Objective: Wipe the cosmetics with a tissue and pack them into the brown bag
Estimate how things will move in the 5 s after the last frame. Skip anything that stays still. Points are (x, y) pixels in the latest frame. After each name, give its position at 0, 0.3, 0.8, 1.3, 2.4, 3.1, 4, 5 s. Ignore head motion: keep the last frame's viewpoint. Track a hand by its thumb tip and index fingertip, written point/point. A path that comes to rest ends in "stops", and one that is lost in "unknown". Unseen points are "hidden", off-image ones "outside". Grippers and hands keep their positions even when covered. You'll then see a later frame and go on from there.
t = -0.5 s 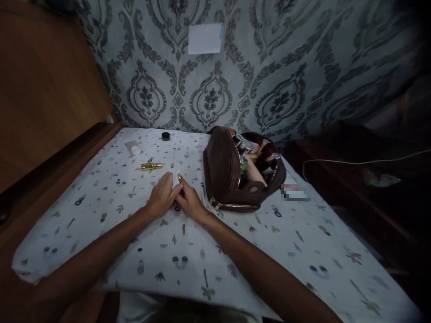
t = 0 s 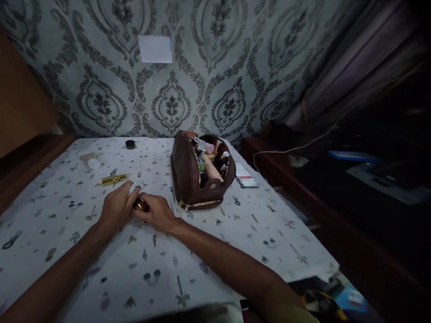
small dark bottle with gold cap: (141, 205) (141, 200) (140, 198) (162, 187) (197, 131) (219, 122) (213, 174) hidden
white tissue: (133, 189) (130, 188) (133, 210) (142, 182) (181, 140) (185, 146) (193, 177) (183, 176)
brown cosmetics bag: (201, 171) (201, 171) (201, 171) (201, 171) (209, 169) (209, 166) stops
left hand: (139, 188)/(133, 194) (133, 183)/(135, 185) (140, 180)/(137, 197) (147, 171)/(146, 179) (185, 140)/(188, 139) (188, 147)/(193, 140) (189, 178)/(204, 168) (185, 177)/(193, 167)
right hand: (132, 211)/(137, 209) (130, 206)/(137, 203) (129, 207)/(135, 198) (151, 191)/(156, 192) (195, 135)/(196, 133) (214, 124)/(218, 124) (214, 177)/(211, 175) (209, 177)/(210, 184)

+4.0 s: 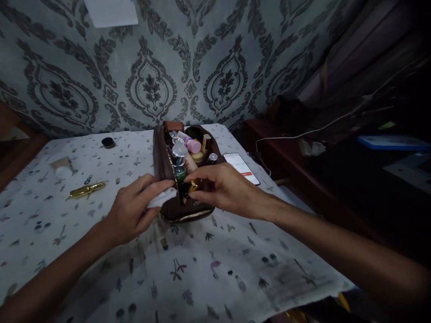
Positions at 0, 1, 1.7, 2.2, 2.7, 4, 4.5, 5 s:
white tissue: (162, 197) (147, 197) (137, 202) (120, 206) hidden (78, 202) (79, 194) (93, 219)
gold mascara tube: (88, 189) (88, 189) (88, 189) (88, 189) (88, 189) (105, 197) (112, 191) (110, 191)
brown cosmetics bag: (189, 173) (185, 174) (181, 178) stops
left hand: (157, 198)/(175, 185) (151, 198)/(162, 183) (142, 203)/(154, 194) (126, 207)/(137, 202) (86, 190)/(87, 182) (85, 197)/(88, 205) (94, 198)/(88, 189) (77, 192)/(88, 180)
right hand: (192, 192)/(187, 190) (187, 191)/(189, 201) (179, 176)/(174, 174) (175, 155)/(169, 148) (99, 223)/(87, 224) (93, 203)/(98, 203) (95, 197)/(102, 197) (88, 202)/(96, 198)

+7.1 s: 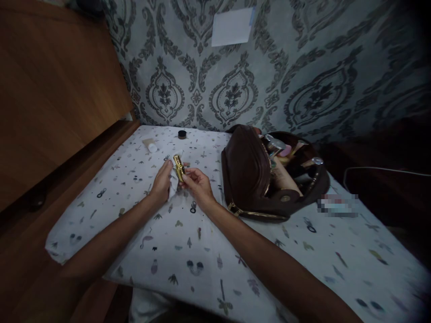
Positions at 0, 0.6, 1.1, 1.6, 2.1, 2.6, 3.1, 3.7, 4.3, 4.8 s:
white tissue: (172, 183) (174, 185) (175, 181) (178, 171) (195, 182) (247, 160) (243, 159) (238, 159) (238, 158) (244, 160)
gold mascara tube: (179, 169) (184, 169) (186, 173) (183, 179) (242, 172) (337, 189) (376, 167) (318, 120) (262, 132) hidden
left hand: (174, 158)/(178, 160) (184, 164)/(185, 171) (180, 163)/(182, 163) (184, 170)/(181, 176) (207, 156)/(198, 172) (255, 158)/(264, 140) (249, 159)/(266, 149) (242, 158)/(252, 147) (243, 157)/(252, 146) (246, 159)/(263, 139)
right hand: (181, 175)/(184, 172) (189, 169)/(192, 167) (190, 168)/(196, 172) (185, 171)/(188, 175) (248, 172)/(241, 169) (343, 189)/(335, 182) (393, 161)/(377, 159) (326, 115)/(318, 116) (264, 131)/(257, 134) (266, 135)/(260, 139)

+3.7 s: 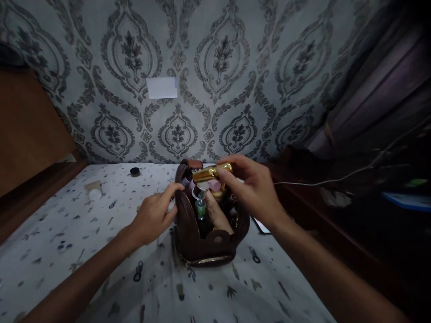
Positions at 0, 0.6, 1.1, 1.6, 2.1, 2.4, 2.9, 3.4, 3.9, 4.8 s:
white tissue: (170, 205) (170, 204) (175, 206) (179, 208) hidden hidden hidden hidden hidden (134, 208)
gold mascara tube: (212, 172) (193, 172) hidden hidden hidden hidden hidden hidden hidden hidden
left hand: (173, 204)/(182, 190) (174, 203)/(183, 189) (178, 204)/(189, 183) (181, 205)/(189, 183) (186, 198)/(189, 182) (187, 199)/(189, 183) (187, 199)/(189, 183) (185, 200)/(189, 184) (184, 201)/(188, 184) (135, 198)/(140, 195)
right hand: (214, 169)/(213, 168) (194, 172)/(190, 173) (196, 175)/(193, 178) (198, 172)/(196, 180) (203, 187)/(201, 195) (199, 204)/(201, 196) (204, 201)/(202, 193) (203, 190)/(199, 191) (205, 182)/(196, 179) (194, 182)/(189, 179)

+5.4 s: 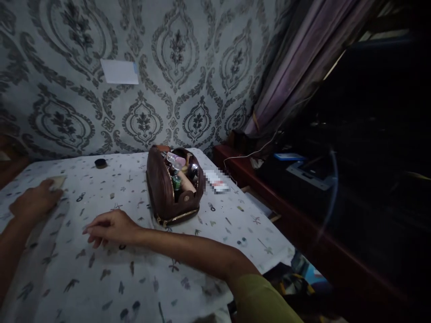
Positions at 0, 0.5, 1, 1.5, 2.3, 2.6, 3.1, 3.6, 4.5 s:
white tissue: (101, 211) (91, 230) (86, 222) (75, 217) (75, 229) (77, 229) (67, 214) (69, 214) (71, 213)
cream tube with white cap: (57, 184) (110, 198) (111, 202) (98, 234) (96, 224) (100, 221) (92, 233) (102, 219) (104, 213)
left hand: (72, 187)/(67, 189) (99, 205)/(101, 194) (96, 216)/(100, 205) (81, 209)/(91, 204) (61, 202)/(84, 198) (72, 204)/(87, 203) (77, 208)/(77, 218) unknown
right hand: (81, 232)/(84, 236) (109, 206)/(111, 204) (109, 205)/(110, 205) (91, 231)/(88, 233) (94, 224)/(89, 222) (84, 246)/(95, 214) (90, 249)/(87, 227) (92, 232)/(99, 211) (103, 212)/(104, 212)

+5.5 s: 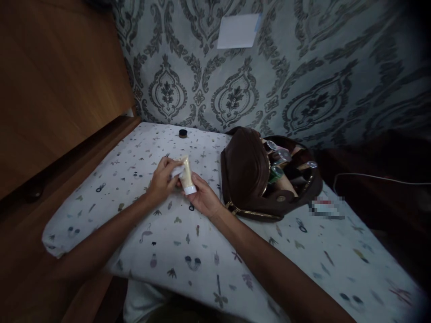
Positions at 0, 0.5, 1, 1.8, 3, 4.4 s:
white tissue: (177, 171) (182, 168) (181, 170) (181, 172) (180, 172) (181, 183)
cream tube with white cap: (187, 176) (186, 181) (190, 175) (189, 175) (190, 176) (207, 164)
left hand: (178, 172)/(184, 163) (180, 172)/(187, 162) (182, 171)/(183, 166) (183, 172)/(185, 167) (182, 172)/(184, 167) (187, 172)/(187, 170)
right hand: (190, 174)/(187, 172) (186, 178)/(184, 174) (192, 172)/(191, 171) (190, 173)/(188, 174) (191, 172)/(190, 169) (204, 163)/(206, 161)

